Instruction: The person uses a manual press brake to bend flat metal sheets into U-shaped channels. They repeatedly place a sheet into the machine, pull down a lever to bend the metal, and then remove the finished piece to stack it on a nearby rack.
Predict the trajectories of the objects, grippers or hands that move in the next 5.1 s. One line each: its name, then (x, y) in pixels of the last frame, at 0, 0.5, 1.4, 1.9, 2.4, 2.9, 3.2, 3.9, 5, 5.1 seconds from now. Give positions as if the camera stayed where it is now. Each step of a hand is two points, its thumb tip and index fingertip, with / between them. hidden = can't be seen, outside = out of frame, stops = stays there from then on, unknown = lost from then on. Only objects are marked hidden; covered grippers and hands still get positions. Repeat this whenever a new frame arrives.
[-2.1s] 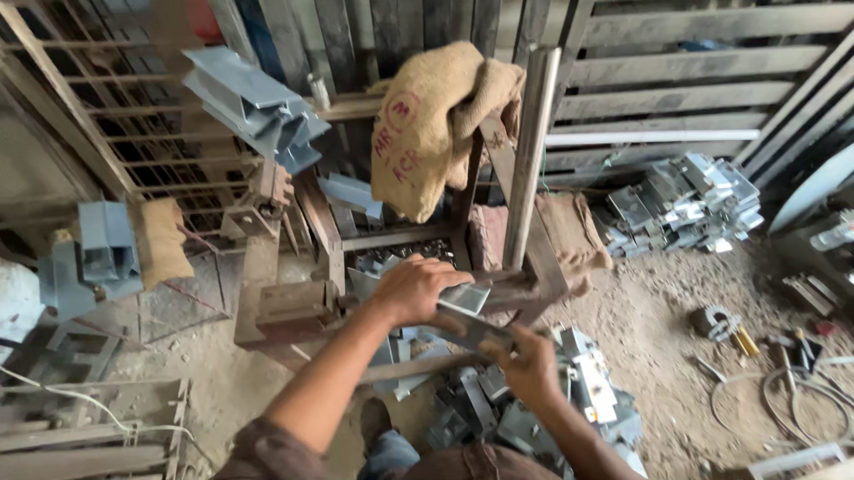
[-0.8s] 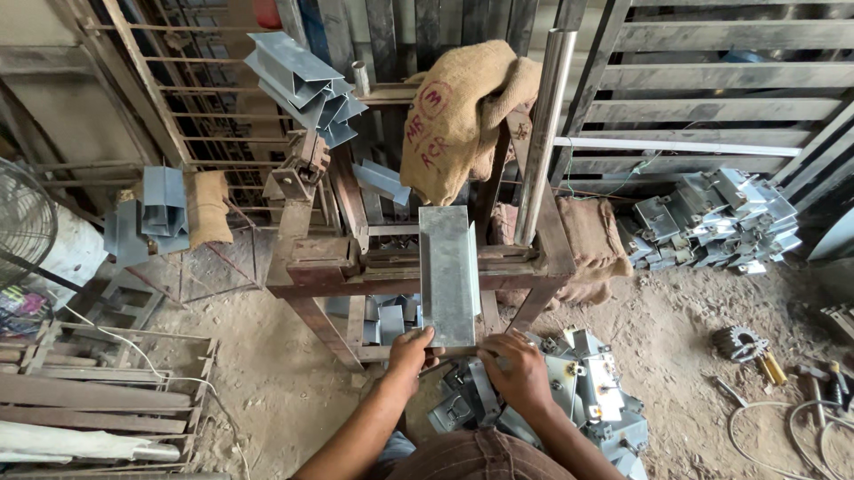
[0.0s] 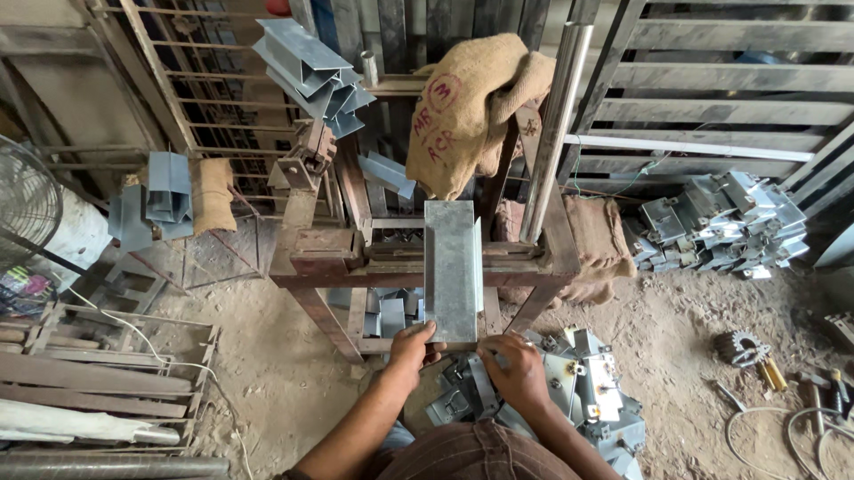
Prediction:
galvanized sheet metal channel: (452, 271) (464, 276) (467, 269) (471, 254) (461, 238) (462, 240) (453, 258) (451, 287) stops
shiny steel pipe handle: (556, 133) (556, 133) (556, 133) (556, 133) (556, 133) (560, 136) (617, 283) (553, 356) (542, 352) (540, 346)
left hand: (432, 323)/(436, 325) (460, 336)/(458, 343) (459, 287)/(468, 251) (458, 257)/(474, 231) (447, 247)/(459, 214) (468, 251)/(458, 208) (465, 281)/(466, 233) (453, 298)/(460, 293) (460, 301)/(468, 282) (458, 302)/(467, 286)
right hand: (482, 350)/(481, 344) (502, 317)/(491, 307) (570, 301)/(509, 292) (438, 304)/(465, 254) (438, 280)/(451, 236) (607, 94)/(581, 93) (607, 281)/(600, 276) (540, 422)/(574, 388) (532, 410)/(560, 362) (533, 415)/(559, 363)

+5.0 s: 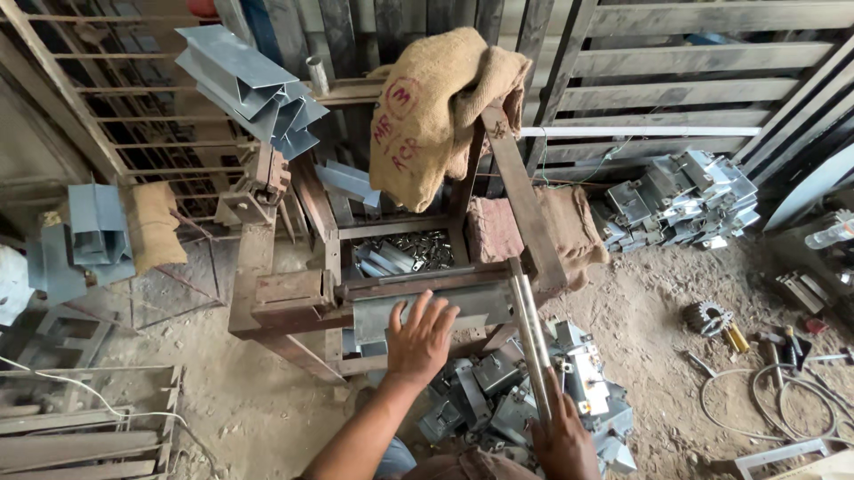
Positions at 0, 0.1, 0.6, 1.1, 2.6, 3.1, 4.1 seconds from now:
galvanized sheet metal channel: (432, 309) (431, 304) (437, 266) (440, 258) (431, 292) stops
shiny steel pipe handle: (536, 360) (533, 354) (599, 220) (536, 143) stops
left hand: (448, 320)/(454, 301) (446, 322)/(453, 305) (463, 282)/(454, 233) (464, 264)/(446, 226) (418, 349)/(423, 354) (422, 352)/(425, 360) (427, 355)/(432, 366)
right hand: (533, 419)/(555, 366) (534, 423)/(554, 367) (618, 239)/(612, 222) (487, 269)/(516, 243) (448, 369)/(449, 360) (464, 352)/(468, 331) (464, 333)/(455, 328)

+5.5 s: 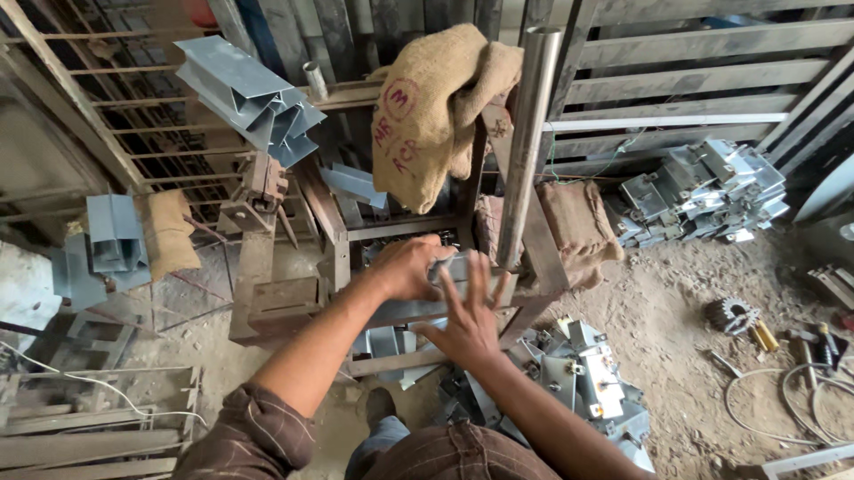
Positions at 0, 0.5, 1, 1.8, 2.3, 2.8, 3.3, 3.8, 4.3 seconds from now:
galvanized sheet metal channel: (430, 288) (433, 266) (447, 268) (441, 270) (441, 270) (435, 273) (454, 308) (459, 303) (498, 335)
shiny steel pipe handle: (527, 149) (527, 149) (527, 149) (530, 155) (527, 156) (537, 129) (693, 206) outside outside
left hand: (434, 294)/(449, 253) (426, 274)/(428, 244) (452, 281)/(441, 235) (448, 283)/(441, 234) (454, 279)/(445, 236) (445, 282)/(451, 242) (474, 315)/(472, 266) (469, 304)/(490, 268) (508, 314)/(493, 292)
right hand: (420, 325)/(444, 268) (411, 301)/(425, 244) (517, 127)/(598, 77) (514, 99)/(533, 94) (512, 105)/(532, 95) (534, 65)/(569, 52) (721, 129)/(797, 130) outside outside

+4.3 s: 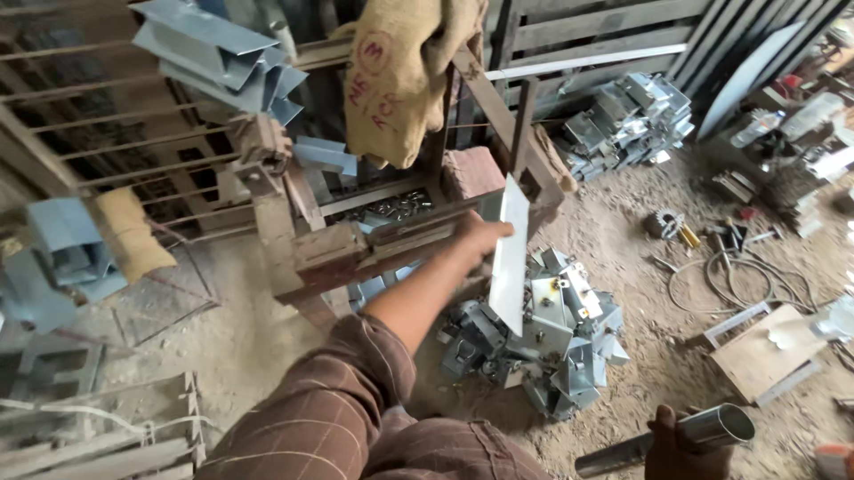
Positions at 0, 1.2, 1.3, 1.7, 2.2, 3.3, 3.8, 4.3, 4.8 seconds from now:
galvanized sheet metal channel: (506, 253) (192, 306) (181, 296) (159, 270) (162, 257) hidden (209, 235) (201, 234) (192, 213)
shiny steel pipe handle: (663, 441) (400, 284) (384, 265) (469, 190) (426, 182) (361, 272) (405, 257) (424, 180) (306, 128)
left hand: (514, 230)/(492, 219) (182, 347)/(158, 311) (168, 333)/(151, 295) (148, 302)/(141, 274) (146, 289)/(140, 260) unknown
right hand: (665, 411)/(690, 415) (453, 241)/(446, 238) (439, 223)/(434, 224) (499, 154)/(498, 166) (451, 128)/(451, 139) (340, 261)/(339, 263) (411, 234)/(405, 241) (435, 142)/(444, 146) (275, 86)/(298, 82)

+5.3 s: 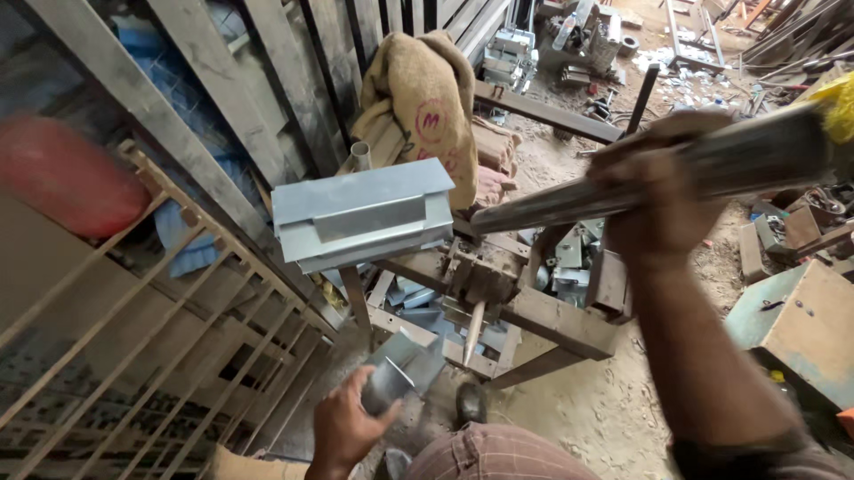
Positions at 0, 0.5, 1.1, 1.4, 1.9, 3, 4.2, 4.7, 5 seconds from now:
galvanized sheet metal channel: (400, 369) (391, 368) (396, 383) (393, 408) (446, 440) (405, 409) (434, 379) (433, 375) (437, 371)
shiny steel pipe handle: (647, 180) (589, 390) (484, 409) (468, 425) (423, 387) (489, 463) (544, 146) (554, 149) (551, 153)
left hand: (399, 404)/(377, 369) (396, 397)/(369, 370) (408, 407)/(378, 379) (407, 420)/(378, 408) (444, 447)/(431, 433) (382, 430)/(396, 423) (413, 373)/(416, 368) (411, 365)/(415, 359) (418, 357)/(422, 354)
right hand: (645, 153)/(659, 143) outside/(632, 422) (475, 464)/(457, 444) outside/(442, 431) outside/(420, 446) outside/(490, 462) (545, 92)/(567, 84) (551, 116)/(576, 107) (537, 153)/(577, 127)

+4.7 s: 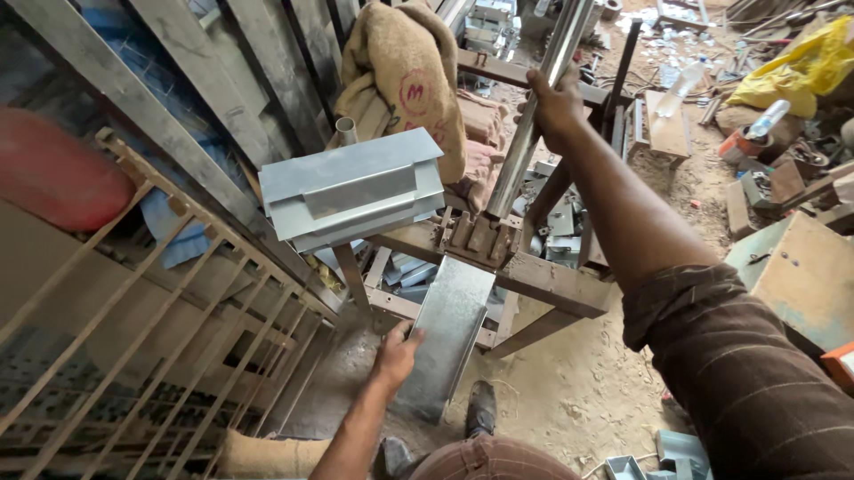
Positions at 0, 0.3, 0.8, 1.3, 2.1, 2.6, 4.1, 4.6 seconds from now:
galvanized sheet metal channel: (443, 337) (446, 334) (459, 309) (461, 306) stops
shiny steel pipe handle: (538, 104) (535, 108) (538, 112) (553, 111) (558, 127) (557, 129) (562, 145) (566, 156)
left hand: (421, 330)/(424, 325) (427, 322)/(430, 320) (441, 296)/(441, 290) (445, 290)/(434, 278) (452, 287)/(451, 275) (449, 288)/(449, 275) (451, 293)/(445, 278) (447, 297)/(443, 282)
right hand: (532, 70)/(556, 58) (521, 109)/(558, 78) (521, 112)/(521, 125) (515, 140)/(577, 90) outside/(605, 25) outside/(607, 23) (601, 37)/(603, 51) (583, 67)/(602, 58)

